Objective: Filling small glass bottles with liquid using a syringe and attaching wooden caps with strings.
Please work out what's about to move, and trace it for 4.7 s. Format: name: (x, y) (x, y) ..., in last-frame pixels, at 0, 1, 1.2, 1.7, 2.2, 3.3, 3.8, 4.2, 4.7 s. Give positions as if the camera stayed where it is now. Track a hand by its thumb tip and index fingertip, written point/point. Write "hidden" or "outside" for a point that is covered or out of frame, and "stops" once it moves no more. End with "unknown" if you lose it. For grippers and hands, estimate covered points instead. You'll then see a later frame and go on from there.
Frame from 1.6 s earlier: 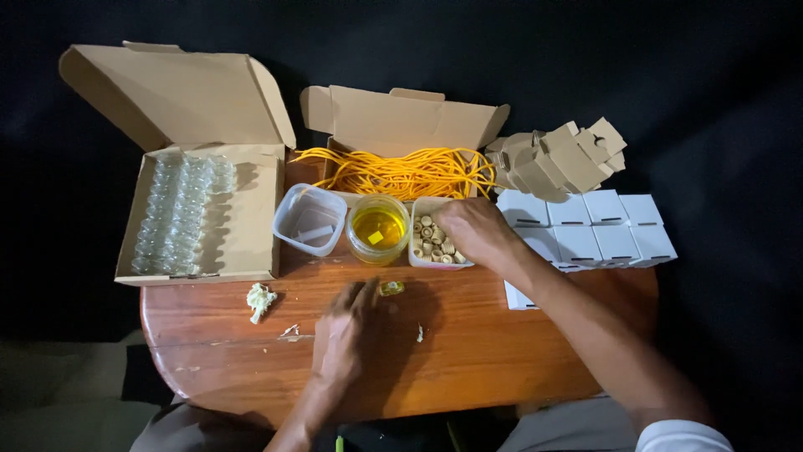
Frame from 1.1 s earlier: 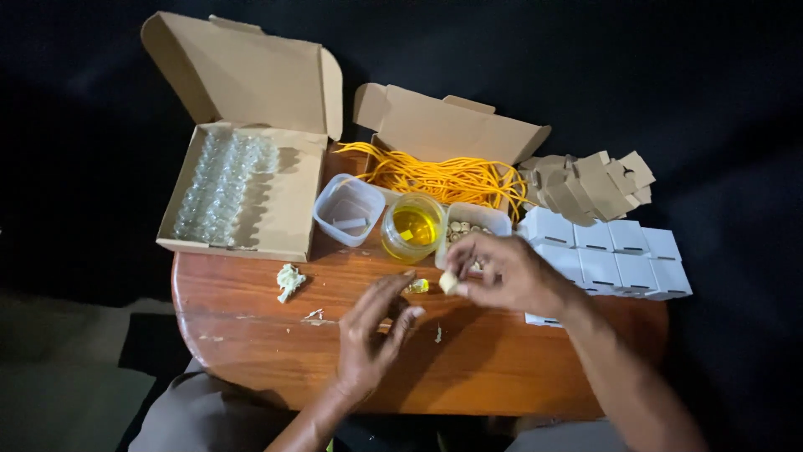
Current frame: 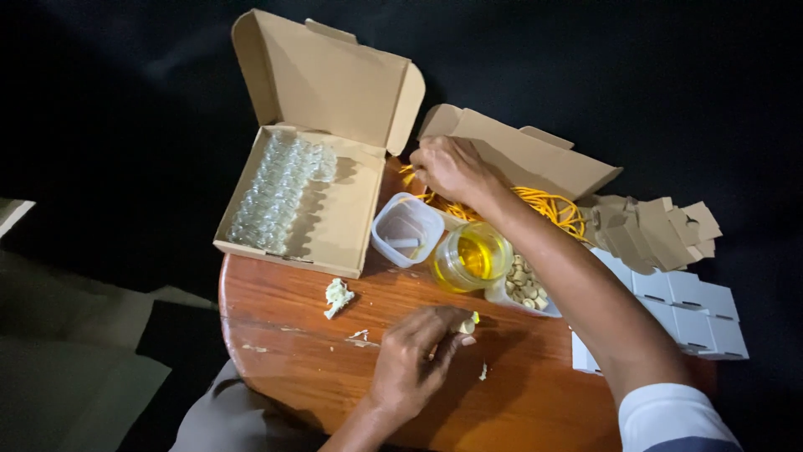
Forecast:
small wooden cap: (467, 326) (496, 365) (505, 376) (507, 380) (502, 380) (503, 376) (502, 373) (513, 390) (512, 385)
orange string: (412, 173) (569, 389) (563, 418) (558, 442) (547, 445) outside outside outside outside
left hand: (469, 332)/(469, 322) (489, 369)/(504, 356) (499, 381)/(512, 372) (501, 380)/(514, 372) (504, 378)/(506, 367) (504, 378)/(500, 366) (507, 382)/(500, 366) (526, 405)/(519, 386) (521, 392)/(518, 378)
right hand: (418, 169)/(424, 169) (614, 415)/(623, 404) (545, 408)/(543, 400) (542, 390)/(541, 385) (537, 397)/(531, 397) (529, 390)/(528, 398) (533, 386)/(526, 396) (527, 384)/(517, 386) (542, 381)/(538, 379)

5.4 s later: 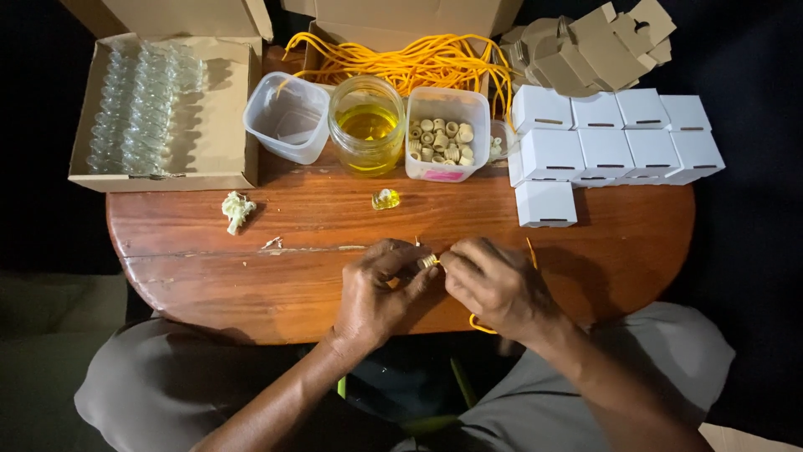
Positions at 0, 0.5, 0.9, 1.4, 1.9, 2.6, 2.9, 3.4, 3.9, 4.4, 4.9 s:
small wooden cap: (429, 261) (430, 261) (428, 264) (426, 265) (428, 267) (430, 265) (430, 265) (433, 264) (430, 263) (444, 262) (481, 235)
orange string: (481, 326) (480, 337) (478, 330) (479, 324) (481, 331) (479, 350) (481, 354) (480, 355) (474, 355) (464, 337) (434, 238)
left hand: (437, 266)/(429, 255) (435, 265)/(429, 251) (436, 270)/(432, 257) (434, 270)/(429, 259) (437, 272)/(434, 261) (436, 271)/(430, 258) (434, 270)/(428, 259) (436, 269)/(432, 258) (426, 269)/(420, 266) (421, 267)/(421, 265) (299, 212)/(304, 215)
right hand: (446, 259)/(444, 265) (449, 256)/(443, 255) (451, 259)/(444, 259) (452, 261)/(439, 255) (451, 261)/(441, 258) (437, 266)/(435, 252) (442, 266)/(436, 253) (436, 268)/(439, 265) (430, 269)/(433, 265) (442, 275)/(447, 263) (474, 253)/(480, 240)

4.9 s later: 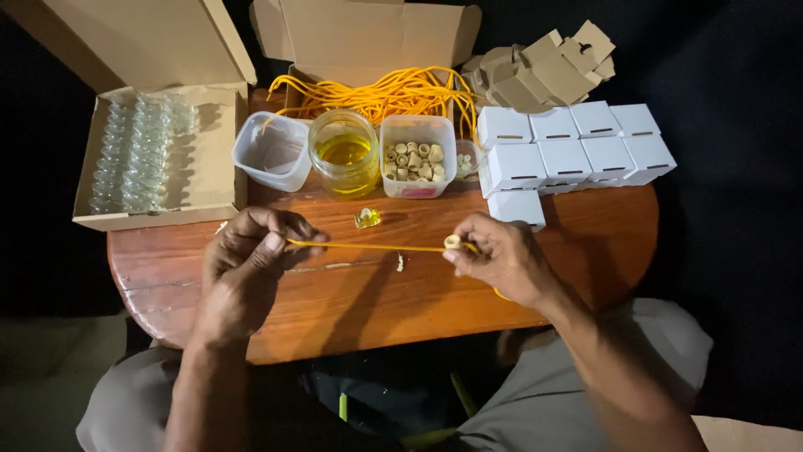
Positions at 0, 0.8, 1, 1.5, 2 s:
small wooden cap: (453, 242) (414, 263) (379, 250) (372, 246) (367, 241)
orange string: (408, 247) (384, 267) (402, 252) (405, 245) (377, 238)
left hand: (282, 231)/(287, 234) (230, 221)/(235, 217) (294, 227)/(296, 224) (369, 260)/(371, 249) (407, 279)/(412, 279)
right hand: (448, 259)/(452, 248) (421, 271)/(420, 255) (465, 254)/(462, 239) (464, 274)/(469, 277) (418, 285)/(420, 286)

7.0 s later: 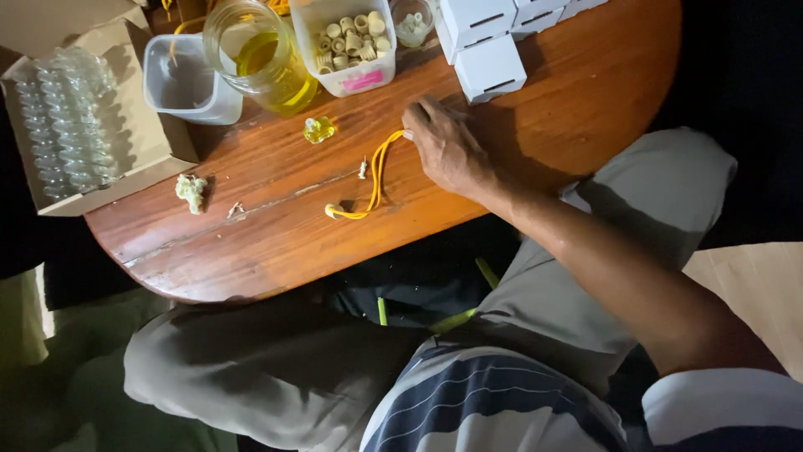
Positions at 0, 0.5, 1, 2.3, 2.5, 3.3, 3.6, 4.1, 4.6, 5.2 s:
small wooden cap: (331, 211) (331, 211) (331, 211) hidden hidden hidden hidden hidden (397, 159) (402, 146)
orange string: (376, 182) (376, 183) (370, 182) (382, 145) (377, 139) (409, 126) (381, 171) (424, 127) (393, 147) (396, 135)
small glass bottle of yellow liquid: (320, 129) (320, 129) (320, 129) (320, 129) (320, 129) (320, 129) (320, 129) (320, 129) (320, 129) (345, 147)
right hand: (406, 129)/(414, 133) (407, 130)/(413, 134) (402, 130)/(407, 137) (453, 103)/(458, 124) (454, 98)/(457, 123) (383, 193)/(358, 162) (409, 155)/(410, 171) (367, 183)/(356, 171) (390, 162)/(382, 156) (388, 147)/(377, 129)

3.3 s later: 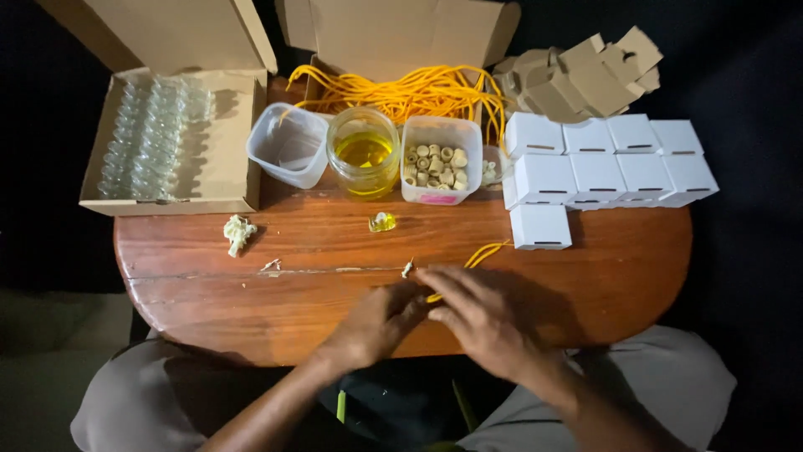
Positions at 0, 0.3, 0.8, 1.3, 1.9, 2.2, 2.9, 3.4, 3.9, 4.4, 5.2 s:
small wooden cap: hidden hidden hidden (441, 276) (454, 269) (467, 270) (446, 290) (448, 282) (448, 281) (450, 275) (439, 235)
orange string: (474, 259) (431, 286) (492, 266) (457, 273) (469, 267) (476, 264) (535, 271) (469, 291) (469, 290) (533, 261) (448, 229)
small glass bottle of yellow liquid: (381, 222) (381, 222) (381, 222) (381, 222) (399, 249) (432, 292) (426, 299) (431, 288) (429, 284) (431, 277) (423, 236)
left hand: (430, 299)/(436, 297) (412, 283)/(407, 296) (429, 298)/(428, 248) (388, 256)/(387, 246) (409, 272)/(403, 240) (437, 305)/(437, 283) (445, 305)/(445, 285) (444, 299)/(450, 282) (443, 294)/(449, 278) (440, 284)/(442, 275) (432, 243)/(437, 223)
right hand: (432, 309)/(418, 273) (459, 280)/(455, 293) (428, 299)/(419, 284) (451, 286)/(443, 277) (460, 275)/(453, 256) (476, 274)/(461, 260) (455, 292)/(439, 281) (441, 304)/(434, 260) (438, 306)/(439, 257) (441, 290)/(437, 250) (441, 237)/(441, 228)

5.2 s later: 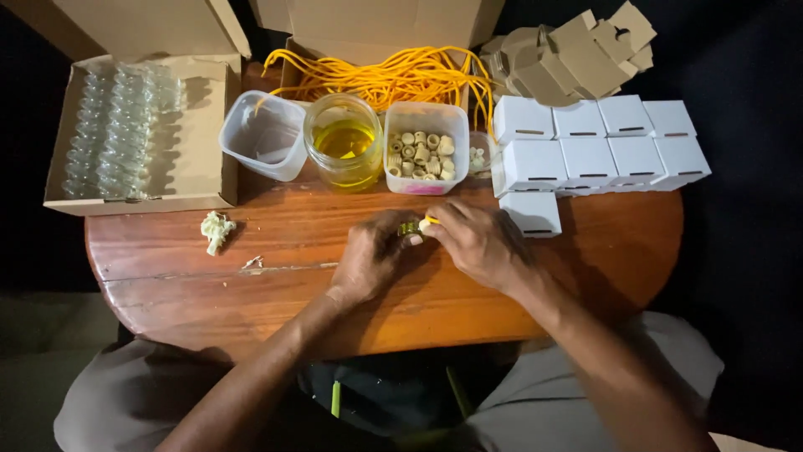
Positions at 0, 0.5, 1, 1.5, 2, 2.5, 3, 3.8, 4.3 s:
small wooden cap: (427, 226) (423, 225) (423, 227) (422, 228) (422, 234) (402, 209) (402, 207) stops
orange string: (434, 220) (431, 220) (432, 229) (427, 222) (428, 231) (443, 218) (474, 198) (454, 225) (450, 226)
small glass bottle of yellow liquid: (408, 229) (406, 229) (406, 231) (406, 235) (406, 237) (391, 218) (389, 216) (400, 209) (399, 211)
left hand: (417, 235)/(422, 214) (415, 236)/(418, 218) (417, 235)/(420, 217) (415, 242)/(421, 222) (419, 241)/(422, 234) (400, 225)/(399, 208) (402, 223)/(394, 204) (401, 221)/(396, 197) (392, 219)/(390, 196)
right hand: (427, 229)/(427, 220) (420, 232)/(430, 224) (417, 234)/(408, 210) (417, 232)/(433, 235) (418, 245)/(434, 237) (463, 229)/(462, 237) (633, 147)/(622, 165) (569, 128)/(552, 89) (577, 94)/(568, 107)

